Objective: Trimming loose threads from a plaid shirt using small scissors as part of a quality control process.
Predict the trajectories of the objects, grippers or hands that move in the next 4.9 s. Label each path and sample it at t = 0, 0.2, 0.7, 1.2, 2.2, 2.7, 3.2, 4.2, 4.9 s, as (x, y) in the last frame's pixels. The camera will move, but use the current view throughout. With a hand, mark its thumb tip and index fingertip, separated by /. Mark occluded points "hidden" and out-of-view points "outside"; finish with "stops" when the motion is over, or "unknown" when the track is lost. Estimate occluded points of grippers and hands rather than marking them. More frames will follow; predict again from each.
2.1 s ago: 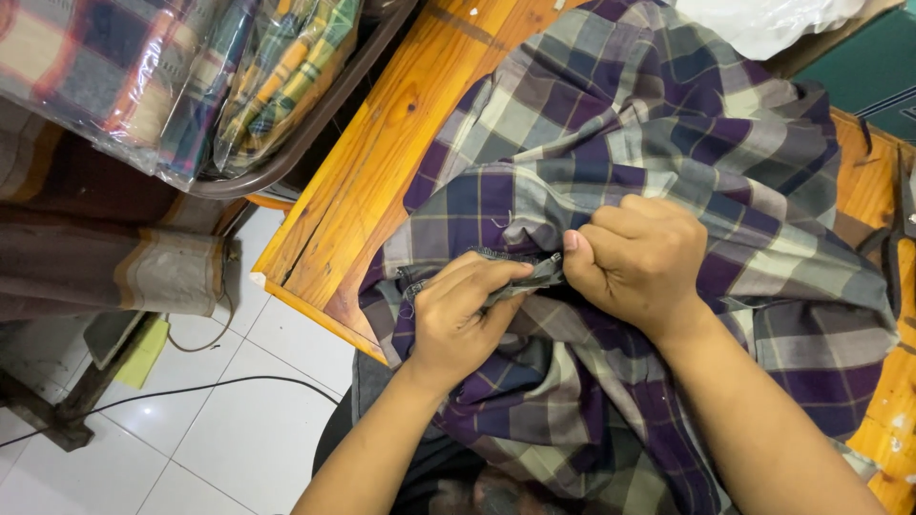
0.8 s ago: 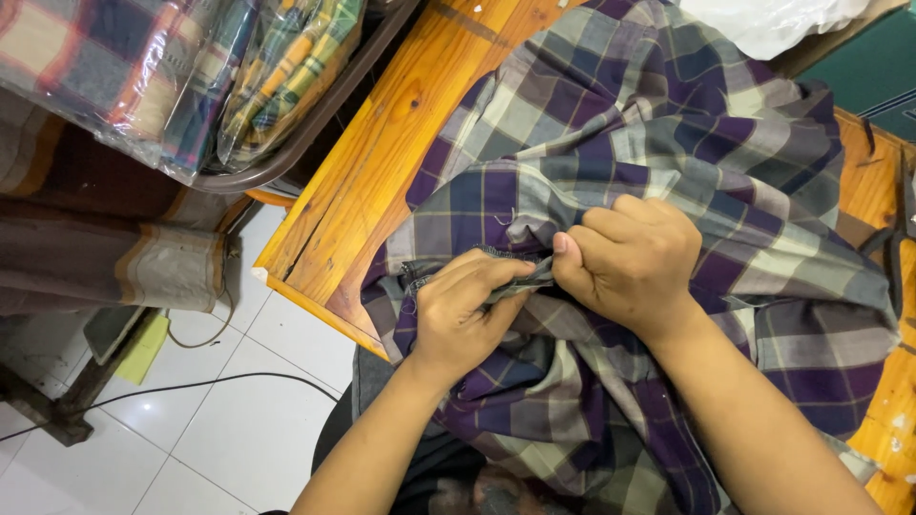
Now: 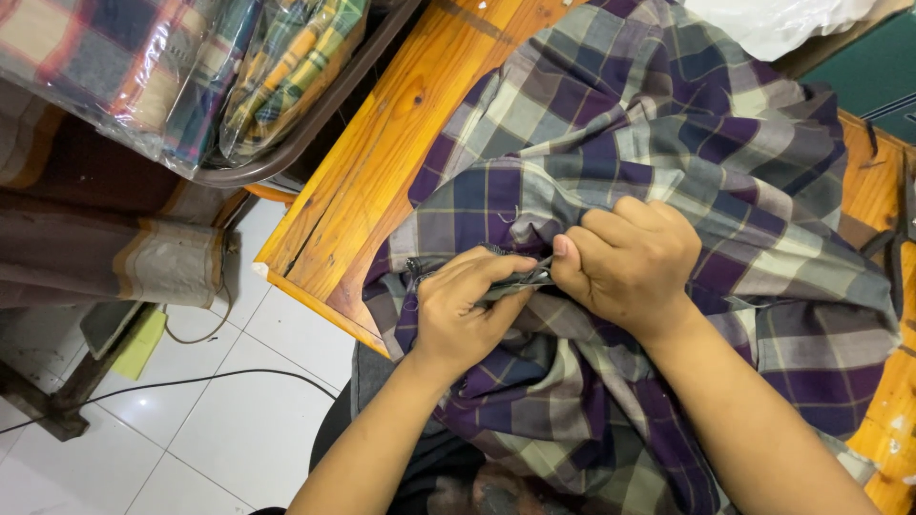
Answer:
small dark thread scissors: (548, 265) (545, 265) hidden hidden hidden hidden hidden (642, 304) (622, 300)
left hand: (531, 274)/(533, 258) (530, 268)/(534, 254) (531, 271)/(531, 258) (528, 269)/(530, 258) (522, 269)/(527, 259) (523, 269)/(528, 254) (529, 271)/(531, 261) (487, 333)/(495, 305) (463, 352)/(450, 344)
right hand: (566, 236)/(588, 261) (560, 238)/(584, 261) (556, 243)/(580, 261) (553, 243)/(576, 261) (541, 252)/(566, 270) (540, 253)/(565, 270) (546, 258)/(573, 275) (574, 316)/(571, 306) (568, 302)/(565, 297)

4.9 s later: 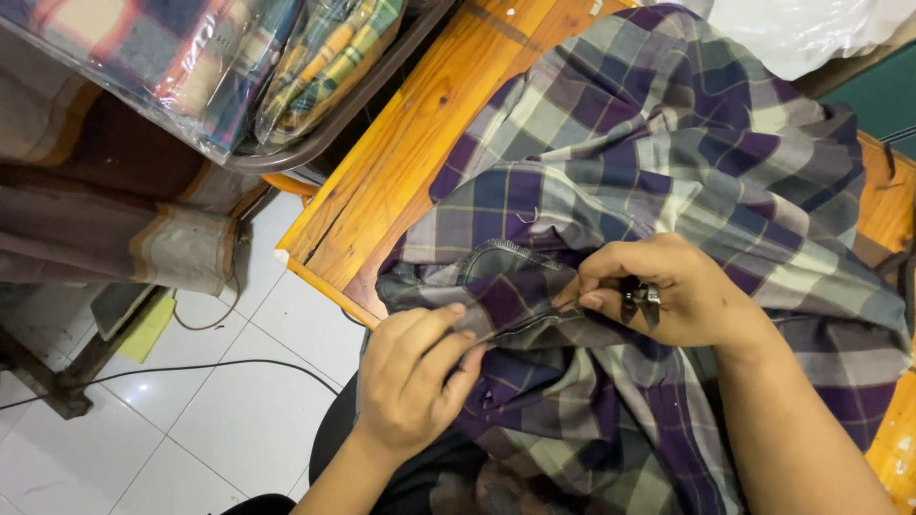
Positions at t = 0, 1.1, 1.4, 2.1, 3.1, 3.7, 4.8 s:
purple and grey plaid shirt: (647, 255) (640, 258) (639, 260) (628, 250) (622, 247) (628, 259) (642, 271)
small dark thread scissors: (638, 300) (785, 221) (820, 202) (617, 293) (621, 282) (841, 244) (552, 354)
left hand: (479, 343)/(467, 334) (477, 331)/(477, 310) (475, 325)/(478, 305) (475, 306)/(469, 298) (507, 327)/(492, 288) (499, 301)/(498, 292) (500, 304)/(486, 305)
right hand: (585, 300)/(582, 296) (859, 146)/(865, 142) (732, 188)/(761, 177) (556, 292)/(554, 290) (565, 266)/(562, 278) (763, 224)/(770, 227) (550, 319)/(509, 301)

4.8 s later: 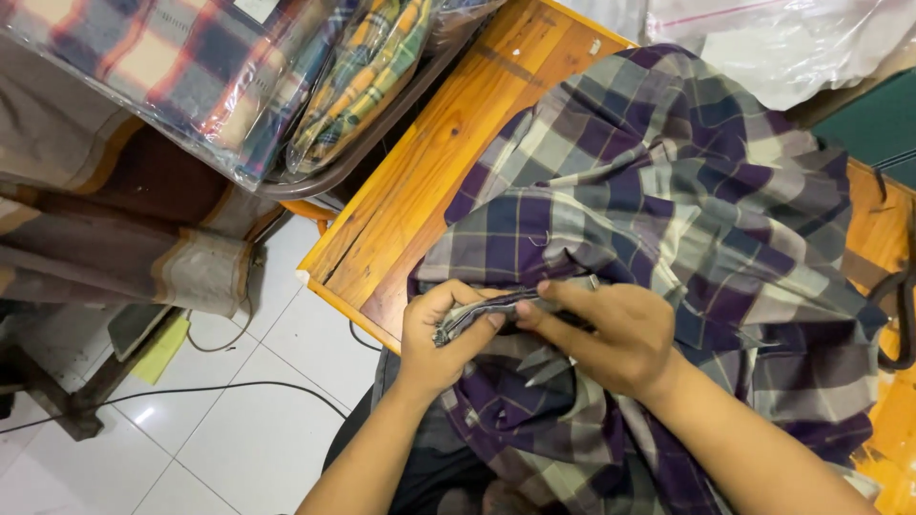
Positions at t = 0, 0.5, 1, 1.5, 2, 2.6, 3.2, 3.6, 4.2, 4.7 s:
purple and grey plaid shirt: (644, 280) (652, 275) (646, 264) stops
small dark thread scissors: (561, 358) (614, 337) hidden hidden hidden hidden hidden hidden hidden hidden
left hand: (511, 313)/(498, 315) (520, 311)/(497, 313) (525, 308)/(499, 310) (524, 307)/(495, 312) (524, 308)/(494, 315) (526, 308)/(493, 315) (526, 310)/(495, 315) (527, 311)/(496, 316) (527, 312)/(499, 318) (536, 316)/(509, 319)
right hand: (559, 324)/(520, 309) (561, 327)/(565, 291) (577, 258)/(604, 306) (570, 256)/(603, 310) (571, 254)/(603, 312) (567, 257)/(596, 311) (563, 260)/(590, 309) (562, 256)/(590, 310) (557, 258)/(585, 310) (568, 254)/(588, 305)

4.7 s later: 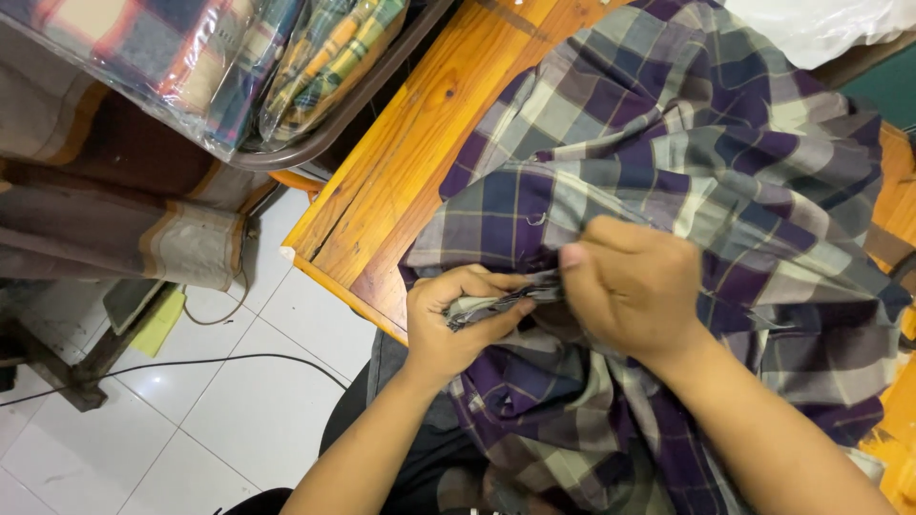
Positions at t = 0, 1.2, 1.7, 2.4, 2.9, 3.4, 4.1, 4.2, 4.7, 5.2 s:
left hand: (538, 306)/(509, 309) (541, 304)/(496, 313) (537, 299)/(493, 323) stops
right hand: (575, 239)/(595, 293) (580, 244)/(609, 303) (574, 250)/(602, 307) (563, 253)/(592, 307) (559, 254)/(587, 308) (555, 257)/(584, 304) (547, 254)/(587, 304) stops

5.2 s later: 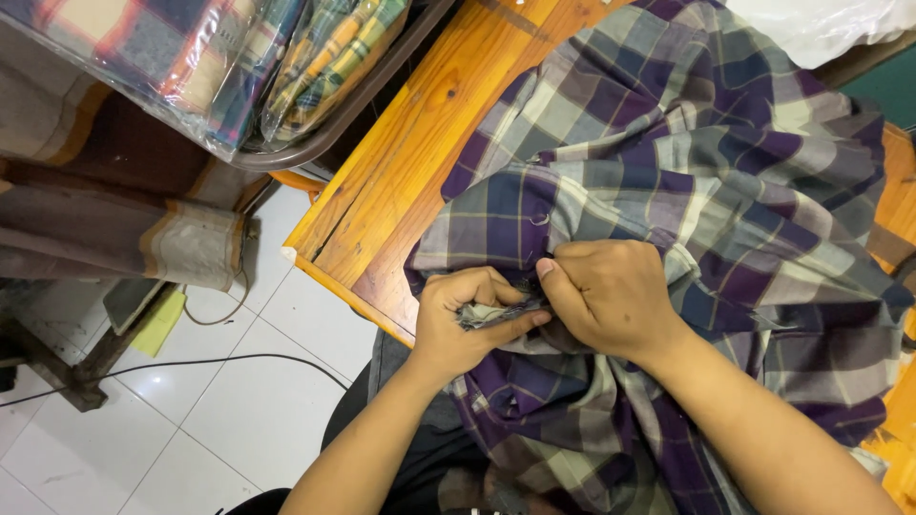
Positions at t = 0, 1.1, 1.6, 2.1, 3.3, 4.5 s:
left hand: (547, 317)/(490, 324) (546, 316)/(494, 327) (547, 316)/(493, 327) (544, 317)/(492, 327) (542, 315)/(486, 325) (547, 321)/(528, 311)

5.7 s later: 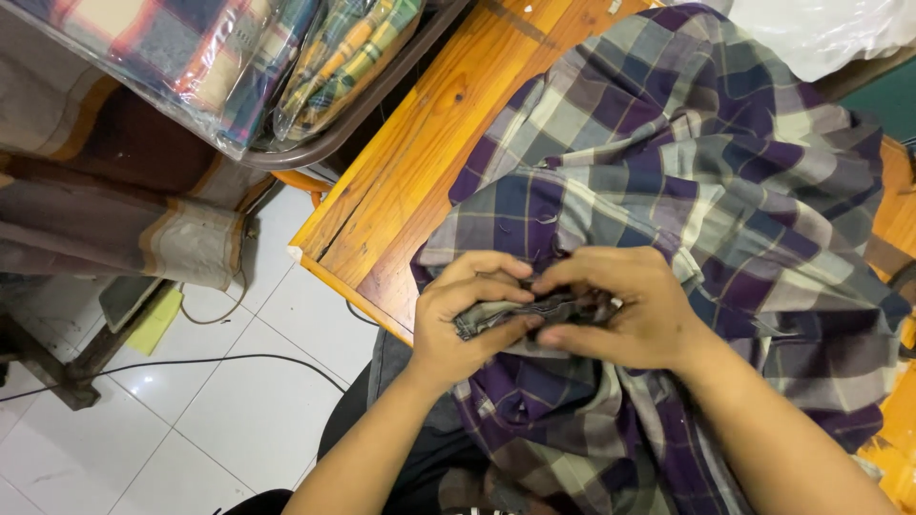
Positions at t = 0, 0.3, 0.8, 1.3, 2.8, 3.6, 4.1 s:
small dark thread scissors: (604, 305) (659, 274) hidden hidden hidden hidden hidden
right hand: (541, 334)/(544, 285) (594, 271)/(595, 266) (571, 251)/(594, 300) (558, 254)/(594, 304) (562, 255)/(592, 305) (561, 259)/(588, 302) (558, 266)/(583, 301)

